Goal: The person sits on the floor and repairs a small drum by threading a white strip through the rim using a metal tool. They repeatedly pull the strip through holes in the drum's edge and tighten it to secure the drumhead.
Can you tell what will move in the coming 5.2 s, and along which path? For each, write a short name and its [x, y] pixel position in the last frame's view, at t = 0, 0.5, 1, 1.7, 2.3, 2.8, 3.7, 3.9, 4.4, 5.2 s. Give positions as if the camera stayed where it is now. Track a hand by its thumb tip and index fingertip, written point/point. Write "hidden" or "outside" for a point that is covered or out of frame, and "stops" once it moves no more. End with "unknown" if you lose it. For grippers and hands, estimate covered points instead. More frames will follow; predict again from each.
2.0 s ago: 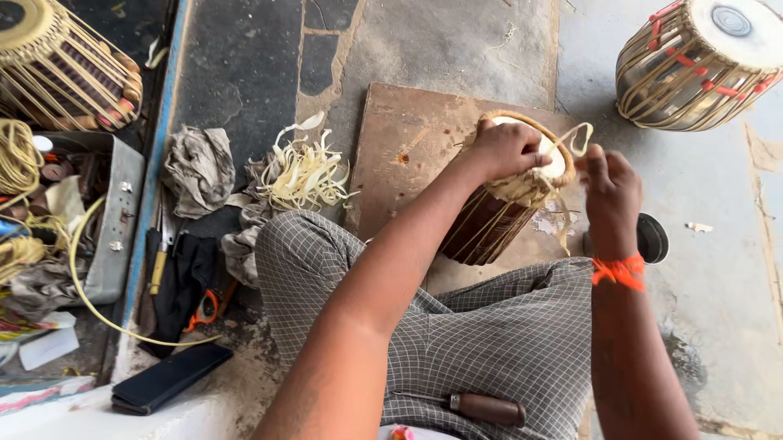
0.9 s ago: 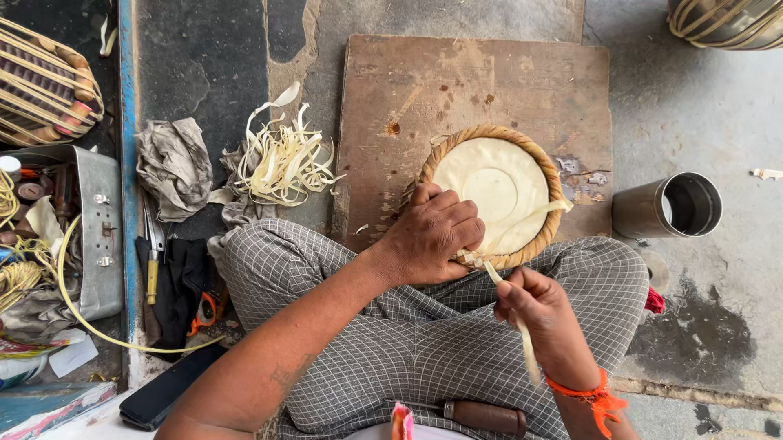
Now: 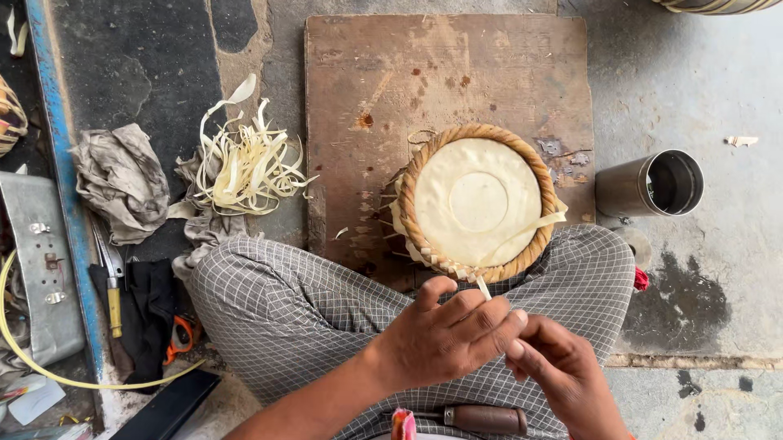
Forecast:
small drum with cream head and braided rim: [476, 202] [476, 202] [485, 198] [477, 187] [475, 192] [478, 194] [504, 220] stops
metal awl with wooden handle: [483, 419] [481, 423] [642, 276] [559, 229] [523, 197] [493, 229] [539, 225] stops
white lacing strip: [487, 293] [458, 294] [468, 197] [505, 214] [478, 201] [460, 189] [486, 339] [477, 337] [462, 426] [442, 369]
left hand: [509, 347]/[518, 321] [434, 253]/[450, 260] [464, 229]/[445, 244] [469, 245]/[456, 248] [468, 243]/[452, 249] [461, 238]/[447, 250] [484, 414]/[471, 391] [451, 400]/[457, 355] [489, 383]/[483, 369] [457, 293]/[455, 287]
right hand: [517, 344]/[508, 345] [510, 426]/[493, 404] [712, 268]/[690, 263] [595, 200]/[581, 216] [524, 154]/[513, 173] [503, 170]/[493, 189] [484, 363]/[475, 359] [470, 384]/[481, 382] [499, 384]/[500, 372] [583, 305]/[586, 297]

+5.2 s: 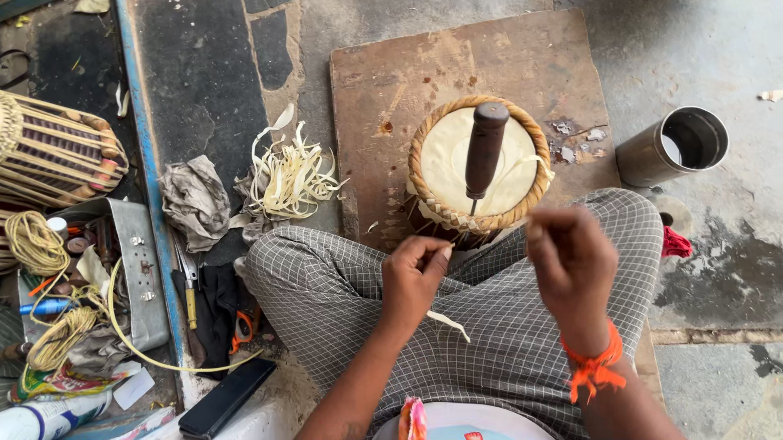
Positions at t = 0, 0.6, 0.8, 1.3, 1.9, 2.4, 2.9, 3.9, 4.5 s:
small drum with cream head and braided rim: [472, 171] [472, 171] [472, 171] [472, 171] [472, 171] [472, 171] [479, 170] [488, 183] [484, 174]
metal awl with wooden handle: [485, 154] [475, 164] [476, 163] [475, 162] [482, 158] [482, 158] [482, 158] [772, 33] [498, 392]
white lacing strip: [443, 319] [447, 320] [449, 322] [442, 321] [439, 324] [441, 327] [445, 320] [460, 292] [464, 278]
left hand: [448, 252]/[447, 248] [456, 247]/[454, 242] [459, 245]/[457, 241] [463, 243]/[460, 240] [465, 241]/[461, 237] [464, 243]/[460, 238] [471, 246]/[451, 234] [476, 248]/[489, 245] [454, 260]/[447, 249]
right hand: [533, 226]/[535, 220] [453, 127]/[463, 120] [453, 126]/[464, 119] [451, 125]/[462, 117] [485, 261]/[488, 249] [470, 247]/[477, 241] [514, 224]/[526, 218] [507, 124]/[496, 104] [500, 230]/[494, 207]

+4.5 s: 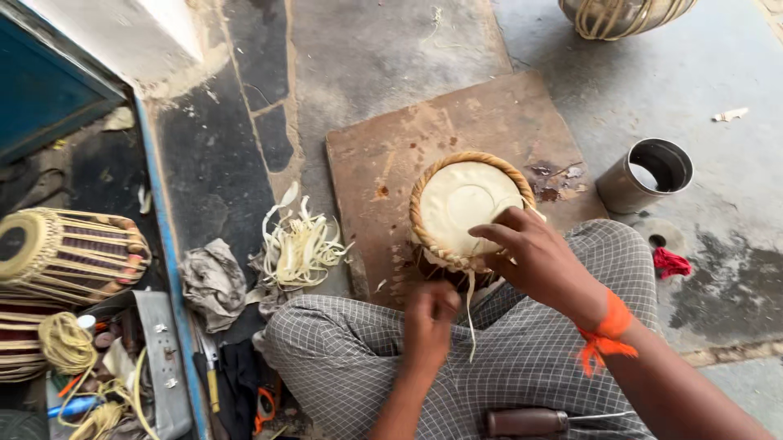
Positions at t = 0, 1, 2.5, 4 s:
metal awl with wooden handle: [529, 422] [529, 422] [529, 422] [651, 236]
white lacing strip: [471, 312] [487, 230] [477, 245] [421, 219]
left hand: [459, 296]/[451, 287] [464, 284]/[466, 291] [467, 288]/[470, 292] [473, 238]/[463, 239]
right hand: [494, 261]/[484, 241] [476, 236]/[479, 235] [466, 249]/[474, 245] [641, 242]/[682, 206]

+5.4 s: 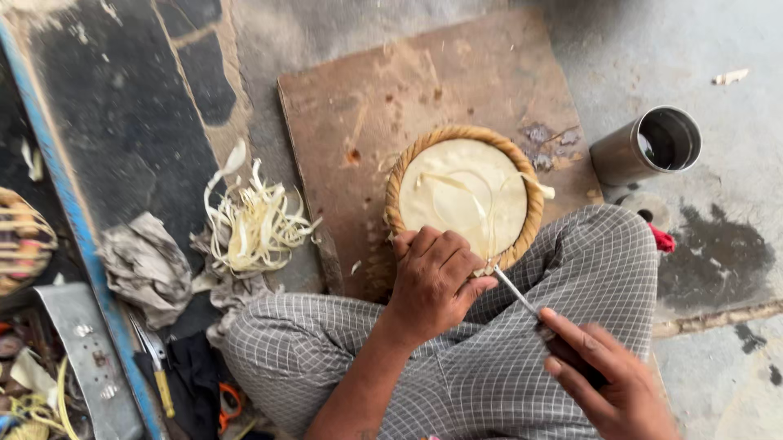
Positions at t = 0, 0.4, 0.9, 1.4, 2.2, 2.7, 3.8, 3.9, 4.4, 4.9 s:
small drum with cream head and braided rim: [462, 202] [468, 214] [479, 240] [483, 233] [483, 233] [483, 233] [468, 230] [469, 229] [476, 225] [470, 230]
metal awl with wooden handle: [569, 351] [552, 357] [560, 383] [575, 395] [575, 395] [575, 395] [525, 360] [525, 360] [551, 389] [551, 389]
white lacing strip: [465, 198] [465, 198] [465, 198] [475, 228] [492, 280] [495, 287] [454, 242] [454, 241] [456, 246] [457, 252]
left hand: [496, 290]/[477, 275] [493, 292]/[474, 276] [487, 286]/[469, 269] [501, 292]/[512, 291] [531, 328]/[513, 325] [528, 331]/[512, 326] [466, 271]/[452, 283] [467, 271]/[452, 281] [474, 279]/[462, 278] [482, 286]/[463, 279]
right hand: [556, 371]/[553, 316] [544, 351]/[526, 313] [549, 344]/[509, 312] [535, 289]/[512, 301] [540, 311]/[525, 291] [537, 340]/[538, 327] [513, 364]/[488, 320] [511, 365]/[486, 319] [516, 334]/[505, 290] [485, 275]/[478, 268]

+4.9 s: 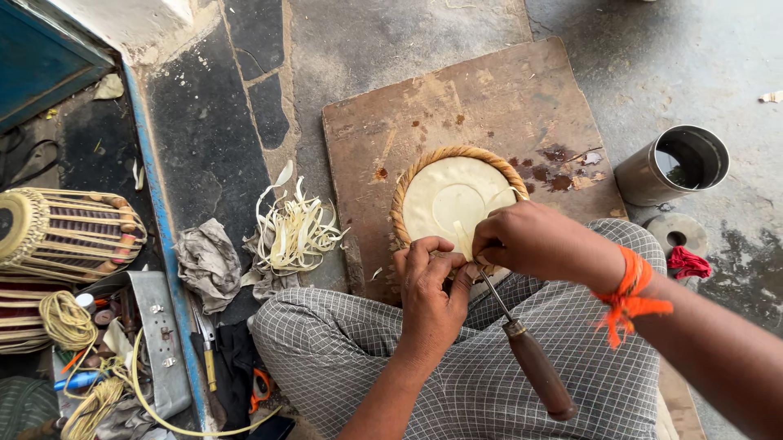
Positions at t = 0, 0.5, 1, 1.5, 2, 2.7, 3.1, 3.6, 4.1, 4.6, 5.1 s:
small drum with cream head and braided rim: [458, 210] [457, 219] [434, 220] [456, 218] [460, 223] [463, 209] [460, 214] [463, 216] [461, 219] [463, 216] [468, 212]
metal awl with wooden handle: [536, 367] [536, 367] [486, 293] hidden hidden hidden hidden hidden [547, 430] [662, 384] [623, 341]
white lacing strip: [465, 242] [471, 248] [478, 276] [484, 303] [475, 307] [487, 282] [479, 281] [477, 281] [490, 280] stops
left hand: [478, 267]/[464, 263] [481, 272]/[470, 266] [472, 265]/[461, 260] [483, 268]/[474, 260] [462, 277]/[460, 269] [478, 291]/[468, 270] [471, 301]/[468, 276] [473, 297]/[472, 277] [472, 300]/[470, 274] [482, 299]/[475, 268] [499, 297]/[483, 268]
right hand: [483, 259]/[479, 254] [490, 271]/[502, 255] [447, 324]/[438, 311] [419, 344]/[414, 332] [483, 300]/[480, 299] [500, 296]/[511, 314] [492, 306]/[487, 318] [493, 306]/[501, 327] [529, 361]/[547, 328] [646, 401]/[618, 351] [627, 359]/[599, 308]

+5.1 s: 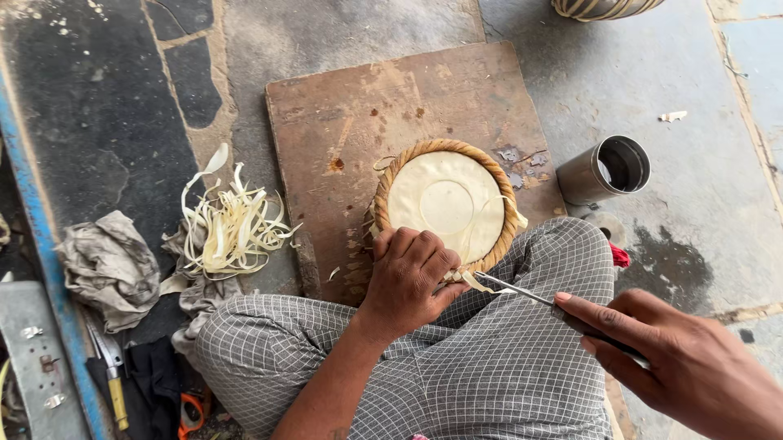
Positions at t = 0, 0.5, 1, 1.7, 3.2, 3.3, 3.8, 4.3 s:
small drum with cream head and braided rim: [444, 208] [434, 200] [434, 203] [440, 230] [467, 226] [467, 226] [448, 198] [438, 207]
metal awl with wooden handle: [593, 331] [573, 338] [551, 337] [506, 372] [542, 381] [542, 381] [505, 336] [496, 345]
white lacing strip: [482, 287] [482, 287] [482, 287] [482, 287] [518, 279] [515, 273] [469, 272] [462, 283]
left hand: [469, 293]/[455, 266] [465, 286]/[452, 263] [464, 288]/[450, 269] [476, 257]/[464, 238] [533, 314]/[515, 319] [530, 306]/[512, 313] [449, 251]/[433, 249] [443, 259]/[430, 265]
right hand: [590, 345]/[559, 297] [561, 357]/[543, 303] [534, 352]/[530, 305] [504, 358]/[490, 323] [526, 315]/[523, 281] [522, 308]/[519, 273] [481, 353]/[472, 293] [479, 356]/[465, 302]

